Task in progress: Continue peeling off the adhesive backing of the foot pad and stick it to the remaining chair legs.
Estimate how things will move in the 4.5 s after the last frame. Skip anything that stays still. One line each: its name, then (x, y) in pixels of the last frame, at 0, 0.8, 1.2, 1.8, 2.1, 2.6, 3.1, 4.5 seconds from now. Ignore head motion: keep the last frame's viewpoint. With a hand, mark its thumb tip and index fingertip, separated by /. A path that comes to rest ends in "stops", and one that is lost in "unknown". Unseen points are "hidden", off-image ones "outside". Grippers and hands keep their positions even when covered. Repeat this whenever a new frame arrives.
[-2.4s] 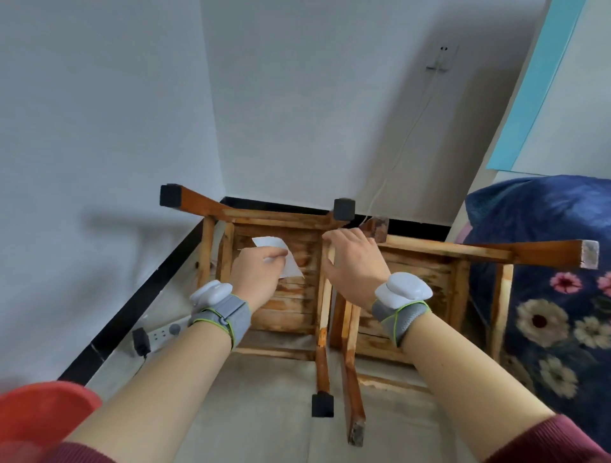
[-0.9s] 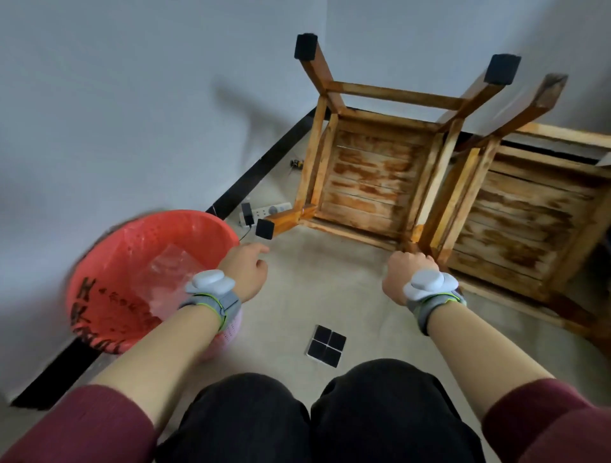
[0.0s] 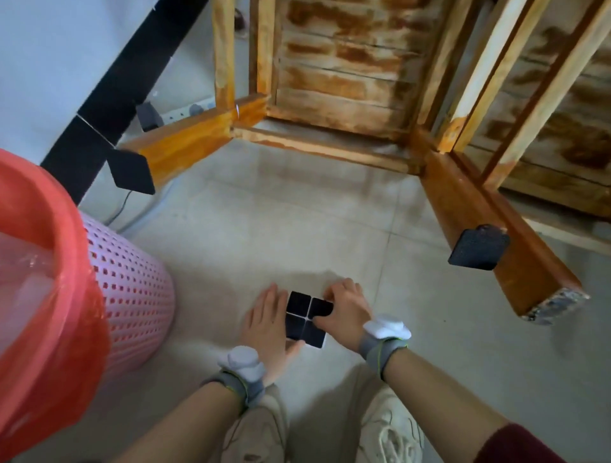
white backing sheet for foot pads: (307, 319) (390, 394) outside outside (556, 446) (556, 398) (555, 378) (556, 373)
black square foot pad: (321, 308) (424, 379) outside outside outside (583, 343) (580, 327) (560, 314)
black square foot pad: (299, 304) (378, 358) outside outside (556, 403) (561, 348) (559, 329) (553, 319)
black square foot pad: (314, 334) (399, 428) outside outside outside (548, 427) (549, 407) (553, 397)
black square foot pad: (294, 327) (350, 386) outside outside (486, 419) hidden hidden hidden
left hand: (302, 351)/(285, 308) (388, 388)/(393, 349) (547, 435)/(567, 401) (543, 407)/(525, 282) (502, 399)/(532, 392) (543, 334)/(522, 349) (539, 317)/(519, 332) (555, 293)/(484, 323)
right hand: (314, 317)/(325, 300) (422, 365)/(428, 346) (589, 429)/(587, 413) outside outside (565, 335)/(575, 346) (561, 322)/(579, 340) (551, 315)/(560, 286)

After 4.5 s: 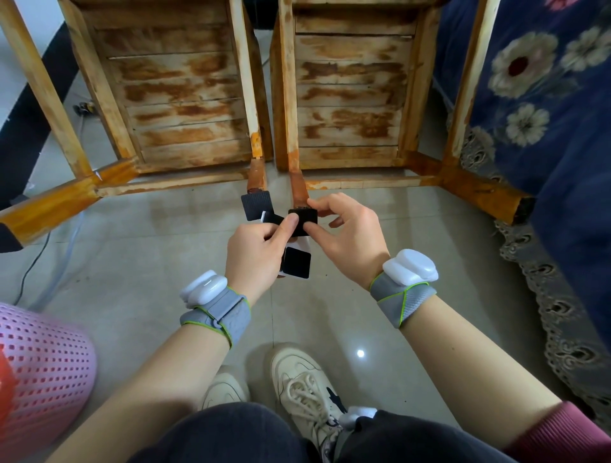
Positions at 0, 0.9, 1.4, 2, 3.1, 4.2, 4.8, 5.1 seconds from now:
white backing sheet for foot pads: (290, 248) (289, 246) (288, 248) (284, 274) (311, 237) outside outside outside
black square foot pad: (272, 220) (276, 219) (275, 220) (266, 247) (305, 189) outside outside outside
black square foot pad: (297, 263) (294, 263) (295, 266) (292, 294) (327, 262) outside outside outside
black square foot pad: hidden hidden hidden (265, 288) (279, 233) outside hidden hidden
left hand: (294, 210)/(286, 247) (298, 229)/(297, 239) (300, 230)/(298, 243) (279, 271)/(297, 259) (305, 212)/(284, 115) outside outside outside
right hand: (308, 224)/(308, 207) (313, 214)/(308, 203) (301, 215)/(310, 206) (321, 227)/(319, 218) (328, 170)/(308, 177) outside outside outside

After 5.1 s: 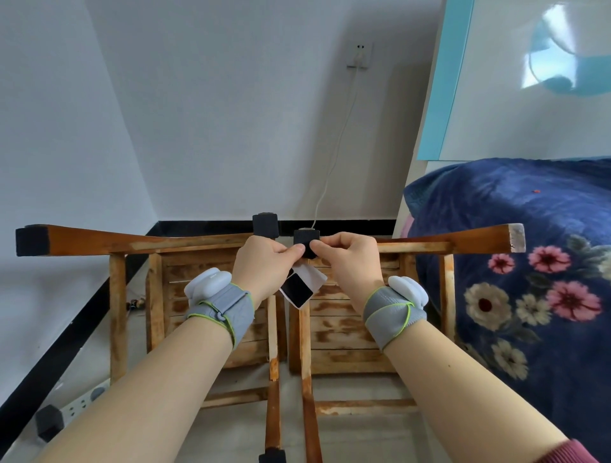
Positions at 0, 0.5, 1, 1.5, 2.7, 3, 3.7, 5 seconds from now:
white backing sheet for foot pads: (301, 282) (298, 275) (301, 276) (300, 274) (299, 279) (300, 277) (294, 330) outside
black square foot pad: (297, 290) (295, 282) (298, 281) (300, 280) (299, 284) (300, 283) (310, 345) outside
left hand: (302, 241)/(298, 267) (298, 225)/(291, 259) (299, 226)/(290, 263) (301, 238)/(300, 249) (300, 239)/(301, 252) (299, 230)/(291, 263) (282, 333)/(286, 305) outside
right hand: (314, 240)/(315, 243) (314, 228)/(311, 221) (309, 237)/(308, 222) (315, 245)/(308, 221) (309, 229)/(307, 229) (313, 244)/(307, 225) (336, 321)/(331, 317) outside

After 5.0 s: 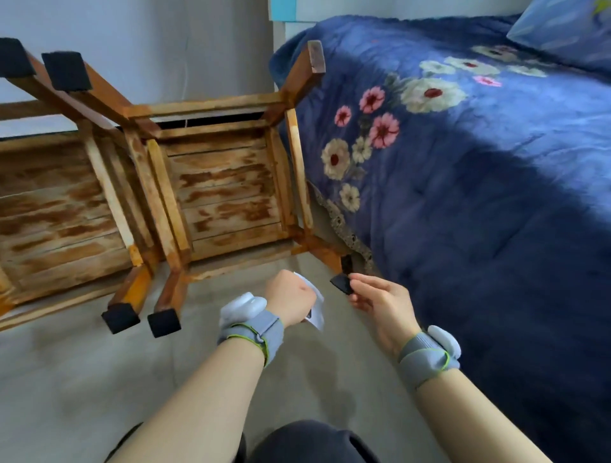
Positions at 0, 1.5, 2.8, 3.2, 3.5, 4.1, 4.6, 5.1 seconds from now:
white backing sheet for foot pads: (312, 302) (332, 272) (340, 284) (339, 285) (326, 285) (314, 247) (280, 231) (295, 234)
black square foot pad: (342, 284) (348, 266) (347, 266) (346, 266) (348, 266) hidden hidden (348, 268)
black square foot pad: hidden hidden (338, 292) (338, 293) (320, 293) (322, 267) (297, 249) (324, 234)
left hand: (302, 299)/(304, 311) (341, 261)/(335, 285) (344, 272)/(337, 286) (342, 275)/(340, 288) (314, 282)/(323, 279) (311, 259)/(310, 255) (288, 242)/(283, 241) (294, 234)/(285, 200)
right hand: (352, 283)/(347, 276) (357, 259)/(356, 256) (356, 271)/(351, 264) (348, 261)/(349, 267) (356, 264)/(359, 268) (335, 255)/(348, 244) (300, 249)/(294, 244) (334, 226)/(325, 237)

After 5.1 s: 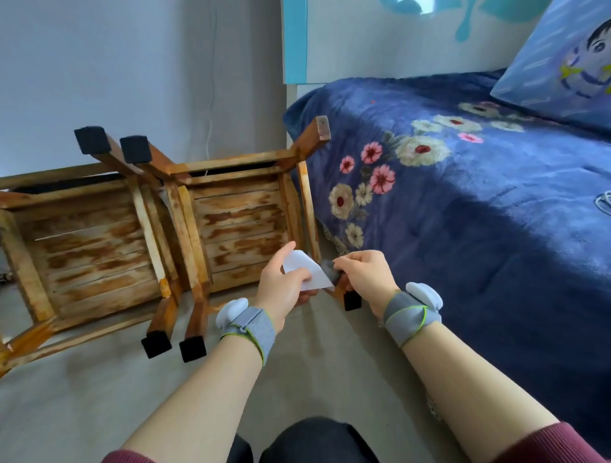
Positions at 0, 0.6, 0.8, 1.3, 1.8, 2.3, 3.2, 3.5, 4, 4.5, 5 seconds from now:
white backing sheet for foot pads: (306, 270) (303, 166) (304, 143) (304, 125) (303, 122) (303, 122) (305, 125) (305, 126) (236, 186) (15, 372) outside
black square foot pad: (330, 270) (337, 156) (330, 143) (322, 131) (323, 133) (322, 133) (323, 131) (320, 132) (324, 123) (324, 123) hidden
left hand: (306, 271)/(298, 242) (307, 155)/(308, 177) (314, 128)/(313, 160) (319, 118)/(316, 130) (320, 118)/(319, 138) (319, 112)/(317, 136) (322, 129)/(317, 134) (321, 129)/(317, 133) (244, 194)/(250, 188) (26, 376)/(52, 364) outside
right hand: (338, 264)/(332, 273) (348, 144)/(346, 141) (340, 139)/(339, 135) (331, 129)/(330, 131) (332, 118)/(330, 131) (326, 119)/(328, 127) (327, 133)/(327, 131) (325, 119)/(326, 135) (290, 184)/(294, 181) (134, 360)/(142, 356) (132, 359)/(141, 331)

